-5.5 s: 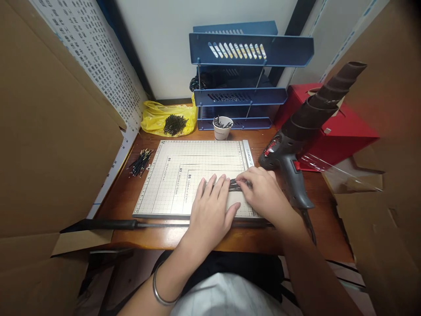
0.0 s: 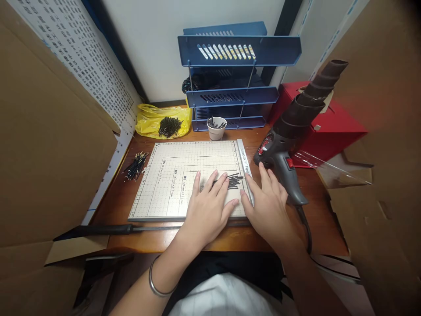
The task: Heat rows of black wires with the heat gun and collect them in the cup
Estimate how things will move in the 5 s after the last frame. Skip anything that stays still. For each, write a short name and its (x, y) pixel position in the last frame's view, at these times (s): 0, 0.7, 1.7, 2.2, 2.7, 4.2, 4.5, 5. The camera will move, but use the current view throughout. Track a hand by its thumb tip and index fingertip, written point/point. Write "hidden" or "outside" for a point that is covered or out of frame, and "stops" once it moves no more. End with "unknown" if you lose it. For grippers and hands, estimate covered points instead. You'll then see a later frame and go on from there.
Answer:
left hand: (238, 200)/(232, 179) (238, 199)/(232, 180) (239, 201)/(233, 181) (240, 200)/(233, 179) (243, 194)/(234, 175) (236, 208)/(232, 187) (237, 207)/(233, 187) (238, 201)/(234, 184)
right hand: (244, 189)/(244, 176) (242, 188)/(240, 176) (243, 191)/(240, 179) (242, 190)/(237, 179) (242, 188)/(237, 175) (243, 196)/(240, 184) stops

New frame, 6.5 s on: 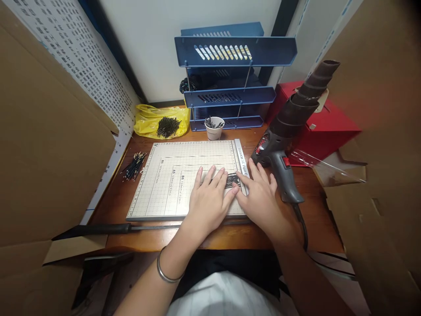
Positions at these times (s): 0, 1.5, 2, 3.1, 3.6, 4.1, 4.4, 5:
left hand: (236, 189)/(229, 172) (233, 201)/(230, 181) (233, 202)/(230, 182) (226, 202)/(224, 184) (233, 204)/(228, 182) (236, 210)/(229, 183) stops
right hand: (237, 184)/(235, 174) (239, 193)/(234, 184) (239, 193)/(234, 180) (232, 192)/(231, 174) (231, 192)/(231, 174) (238, 187)/(233, 167) (234, 174)/(231, 172) (235, 178)/(233, 179)

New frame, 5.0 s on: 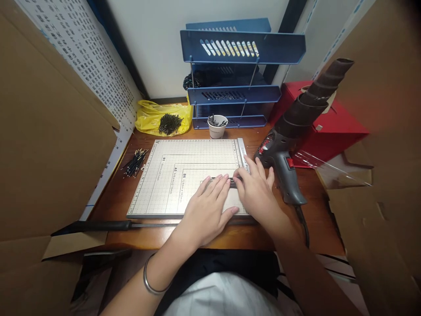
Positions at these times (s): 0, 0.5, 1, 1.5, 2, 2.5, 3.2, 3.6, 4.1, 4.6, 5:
bunch of short black wires: (231, 182) (233, 181) (237, 182) (237, 182) (235, 182) (234, 182) (233, 181) (223, 182) stops
left hand: (238, 209)/(231, 181) (241, 207)/(235, 181) (246, 207)/(239, 182) (250, 207)/(243, 181) (244, 207)/(239, 184) (244, 209)/(239, 185) (238, 197)/(233, 177) (225, 198)/(223, 177) (227, 204)/(225, 180) unknown
right hand: (238, 177)/(236, 178) (242, 185)/(241, 189) (253, 192)/(248, 188) (258, 193)/(254, 187) (250, 192)/(245, 189) (249, 191)/(243, 187) (251, 188)/(245, 187) (241, 191)/(233, 188) (237, 187)/(234, 188) stops

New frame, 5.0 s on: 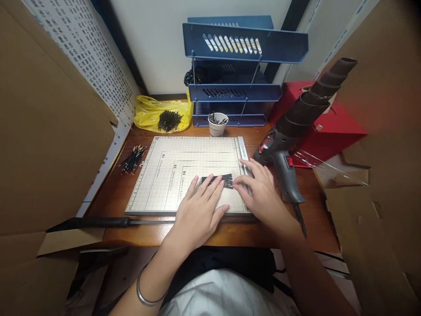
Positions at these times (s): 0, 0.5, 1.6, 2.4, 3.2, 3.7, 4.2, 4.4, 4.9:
left hand: (228, 205)/(226, 182) (227, 184)/(232, 182) (226, 186)/(227, 188) (219, 184)/(221, 184) (230, 201)/(225, 179) stops

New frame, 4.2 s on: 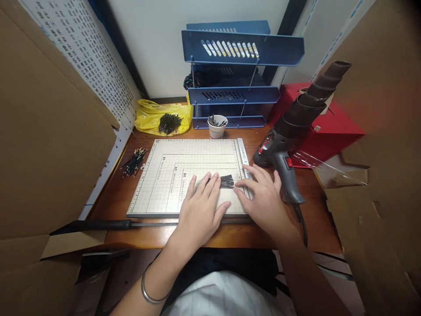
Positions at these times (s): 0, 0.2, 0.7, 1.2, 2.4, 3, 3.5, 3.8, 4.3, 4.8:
right hand: (237, 187)/(236, 189) (237, 187)/(236, 189) (239, 179)/(234, 181) (241, 188)/(236, 177) (230, 189)/(233, 173) (231, 199)/(236, 183) (228, 198)/(235, 181) (228, 196)/(234, 178) (224, 190)/(232, 174) (230, 200)/(237, 182)

